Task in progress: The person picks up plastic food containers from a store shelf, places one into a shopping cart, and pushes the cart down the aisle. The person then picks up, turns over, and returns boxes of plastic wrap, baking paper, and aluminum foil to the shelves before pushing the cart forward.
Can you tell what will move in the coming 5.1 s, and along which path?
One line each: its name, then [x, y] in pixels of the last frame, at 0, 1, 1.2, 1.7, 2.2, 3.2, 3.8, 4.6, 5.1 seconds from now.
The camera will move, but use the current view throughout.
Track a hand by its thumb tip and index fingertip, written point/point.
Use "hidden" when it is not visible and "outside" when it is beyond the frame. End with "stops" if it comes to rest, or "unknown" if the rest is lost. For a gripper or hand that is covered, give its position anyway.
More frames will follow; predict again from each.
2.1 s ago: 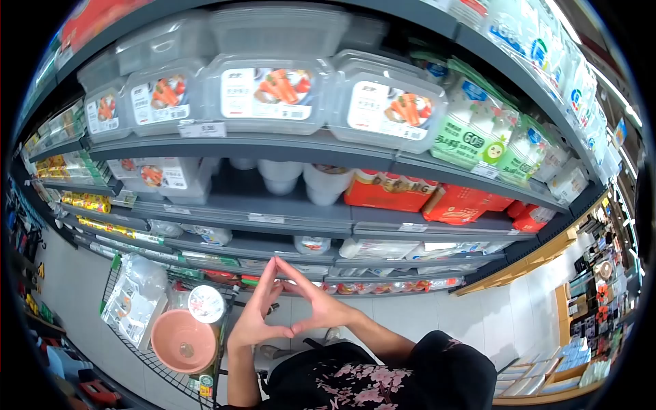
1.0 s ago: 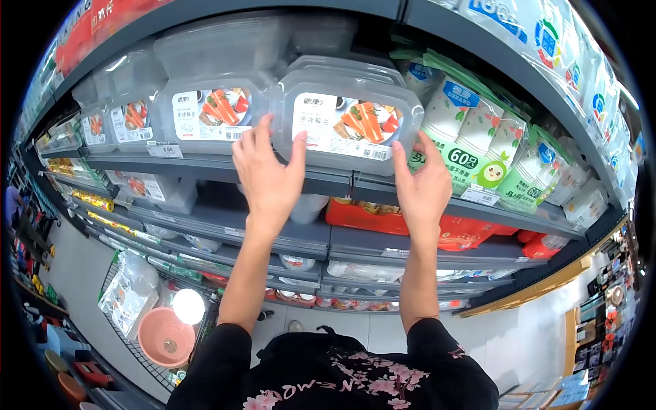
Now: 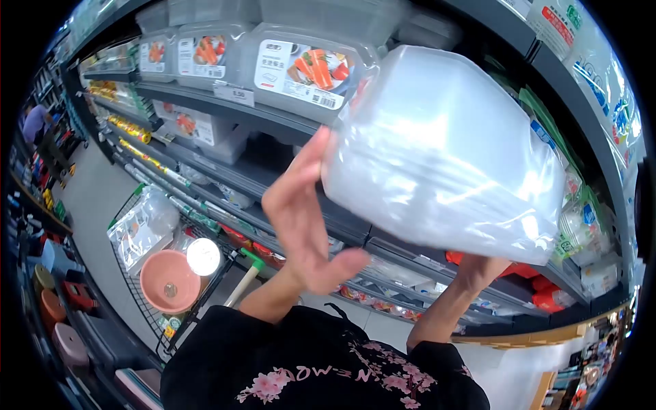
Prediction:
large clear octagonal food container pack: [443, 159] [413, 281] [412, 281] [404, 292] [401, 296] [399, 329] [405, 328] [410, 288] [405, 294]
left hand: [377, 257]/[311, 167] [406, 336]/[419, 291] [420, 317]/[426, 282] [356, 295]/[368, 264] [337, 299]/[364, 271] [389, 359]/[394, 318] [403, 368]/[413, 334] [387, 274]/[389, 261] [365, 279]/[376, 268]
right hand: [486, 242]/[513, 220] [449, 301]/[455, 286] [440, 300]/[443, 283] [447, 317]/[457, 305] [448, 327]/[460, 318] [448, 308]/[441, 293] [470, 311]/[452, 297] [465, 310]/[455, 296] [461, 311]/[475, 298]

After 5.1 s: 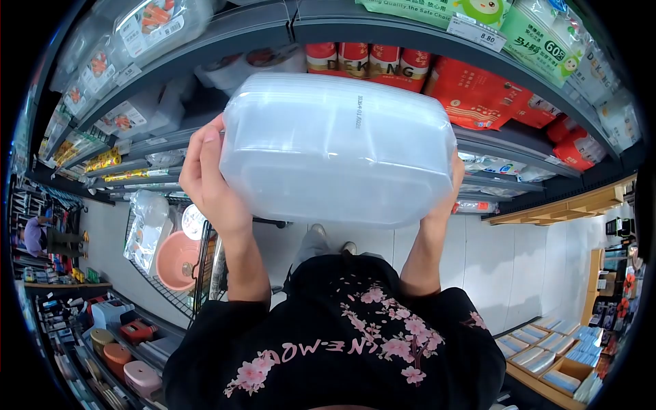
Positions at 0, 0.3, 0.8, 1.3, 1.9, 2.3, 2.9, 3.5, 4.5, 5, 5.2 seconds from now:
large clear octagonal food container pack: [338, 151] [337, 155] [349, 168] [349, 180] [369, 148] [379, 146] [319, 176] [360, 138] [337, 163] [345, 126] [346, 115]
left hand: [210, 131]/[232, 119] [201, 153]/[218, 131] [211, 173]/[224, 143] [220, 189]/[232, 138] [277, 155]/[261, 135] [296, 155]/[272, 129] [245, 142]/[302, 125] [184, 156]/[232, 98] [245, 117]/[277, 97] [223, 159]/[245, 111] [194, 177]/[209, 113]
right hand: [427, 150]/[439, 126] [432, 160]/[441, 136] [471, 170]/[430, 175] [497, 191]/[444, 161] [467, 182]/[479, 157] [483, 180]/[486, 144] [335, 280]/[319, 285] [432, 204]/[477, 158] [403, 160]/[383, 161] [448, 168]/[451, 138] [457, 200]/[478, 137]

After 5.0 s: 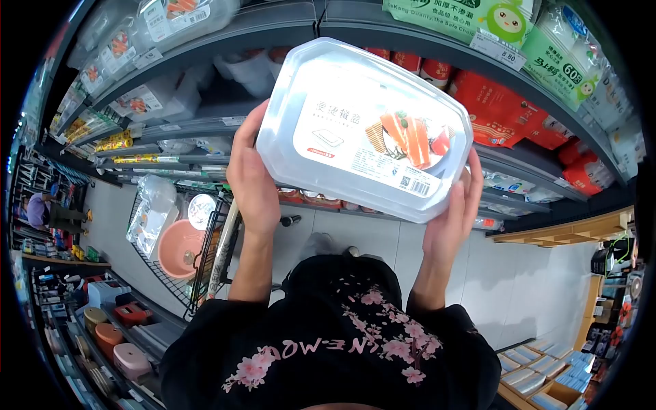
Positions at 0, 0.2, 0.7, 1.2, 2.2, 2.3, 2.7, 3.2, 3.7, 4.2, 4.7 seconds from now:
large clear octagonal food container pack: [364, 131] [367, 119] outside outside outside outside stops
wire shopping cart with green trim: [180, 241] [180, 241] [180, 241] [180, 241] [180, 241] [180, 241] [180, 241] [181, 238] [171, 240] [161, 234] [152, 228]
left hand: [241, 152]/[266, 106] [210, 167]/[230, 105] [216, 29]/[177, 11] outside [270, 24]/outside [270, 37]/[237, 8] [226, 175]/[220, 163] [222, 273]/[215, 272] [203, 279]/[203, 280] [183, 266]/[184, 267] [169, 233]/[167, 235]
right hand: [461, 182]/[466, 153] [468, 215]/[494, 154] [388, 14]/outside outside outside [313, 9]/outside [221, 171]/[212, 157] [222, 257]/[212, 250] [200, 257]/[203, 253] [185, 242]/[184, 241] [165, 230]/[163, 230]

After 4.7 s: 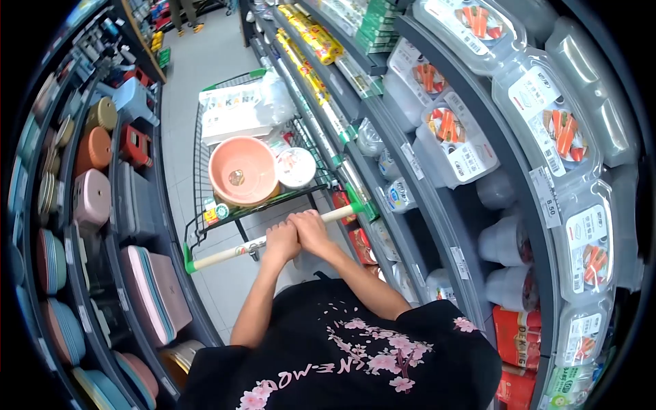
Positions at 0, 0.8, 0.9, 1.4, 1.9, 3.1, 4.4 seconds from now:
wire shopping cart with green trim: [258, 159] [251, 143] stops
deep rectangular food container pack: [456, 143] [456, 143] [455, 146] [455, 141] [423, 162] [404, 194] [372, 199]
left hand: [296, 235]/[290, 230] [444, 133]/[432, 86] [447, 134]/[434, 89] [444, 144]/[433, 109] [395, 168]/[381, 119] [357, 179]/[373, 110] [313, 116]/[357, 118]
right hand: [295, 227]/[293, 223] [474, 166]/[504, 178] [472, 160]/[501, 168] [464, 171]/[501, 172] [422, 224]/[470, 206] [463, 252]/[427, 226] [363, 284]/[421, 258]

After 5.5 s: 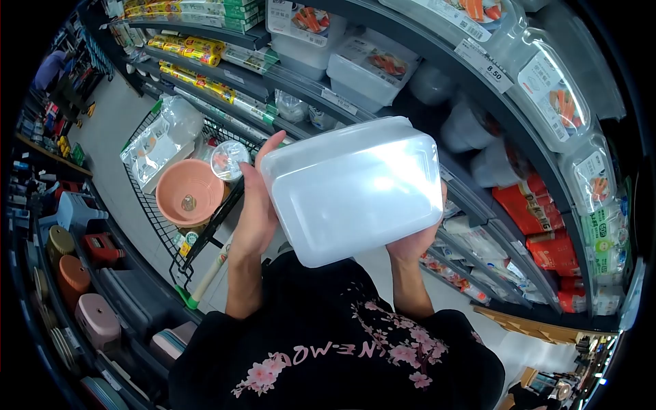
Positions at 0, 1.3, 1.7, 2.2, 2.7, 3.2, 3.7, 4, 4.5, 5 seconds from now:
deep rectangular food container pack: [354, 190] [153, 146] [163, 127] [176, 128] [181, 126] [186, 130] [187, 132] [186, 134] [165, 138] [165, 138]
left hand: [245, 156]/[283, 136] [184, 164]/[150, 173] [177, 146]/[156, 146] [188, 148]/[172, 146] [184, 144]/[177, 138] [175, 143]/[187, 151] [179, 141]/[179, 162] [180, 141]/[183, 161] [202, 172]/[198, 171] [249, 238]/[224, 221]
right hand: [440, 201]/[420, 170] [205, 132]/[209, 121] [197, 125]/[204, 117] [204, 133]/[214, 121] [202, 137]/[219, 117] [201, 141]/[219, 120] [204, 140]/[221, 124] [206, 143]/[221, 127] [216, 173]/[218, 160] [264, 223]/[265, 215]

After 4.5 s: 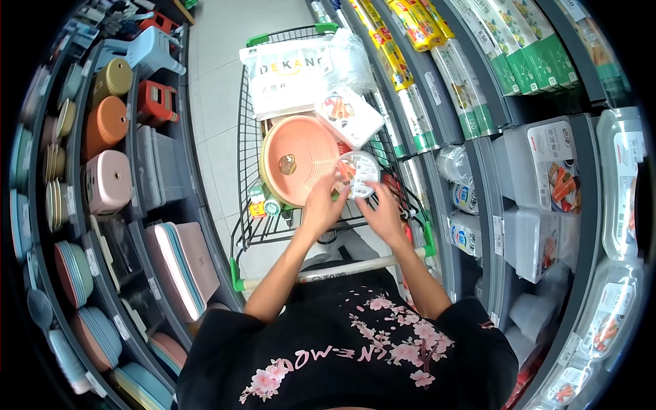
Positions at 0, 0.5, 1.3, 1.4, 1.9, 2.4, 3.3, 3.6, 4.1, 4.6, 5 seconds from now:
wire shopping cart with green trim: [313, 146] [314, 152] [298, 120] [295, 113] [287, 76] [282, 50] [269, 7] [260, 0] outside outside outside
white and green plastic wrap box: [538, 39] [538, 39] [538, 39] [538, 39] [538, 39] [538, 39] [538, 39] [538, 39] [538, 39] [538, 39] outside
left hand: [349, 188]/[343, 178] [346, 283]/[337, 258] [334, 237]/[316, 206] [331, 227]/[312, 193] [316, 168]/[300, 146] [304, 125]/[287, 106] [284, 65]/[272, 48] [278, 53]/[267, 37] [286, 55]/[275, 30] outside outside
right hand: [361, 199]/[370, 183] [364, 272]/[371, 267] [355, 226]/[361, 222] [352, 217]/[356, 211] [336, 157]/[341, 152] [326, 135]/[332, 96] [302, 69]/[309, 34] [295, 56]/[301, 24] [341, 26]/[354, 16] [559, 67]/[582, 85] [551, 50]/[576, 71]

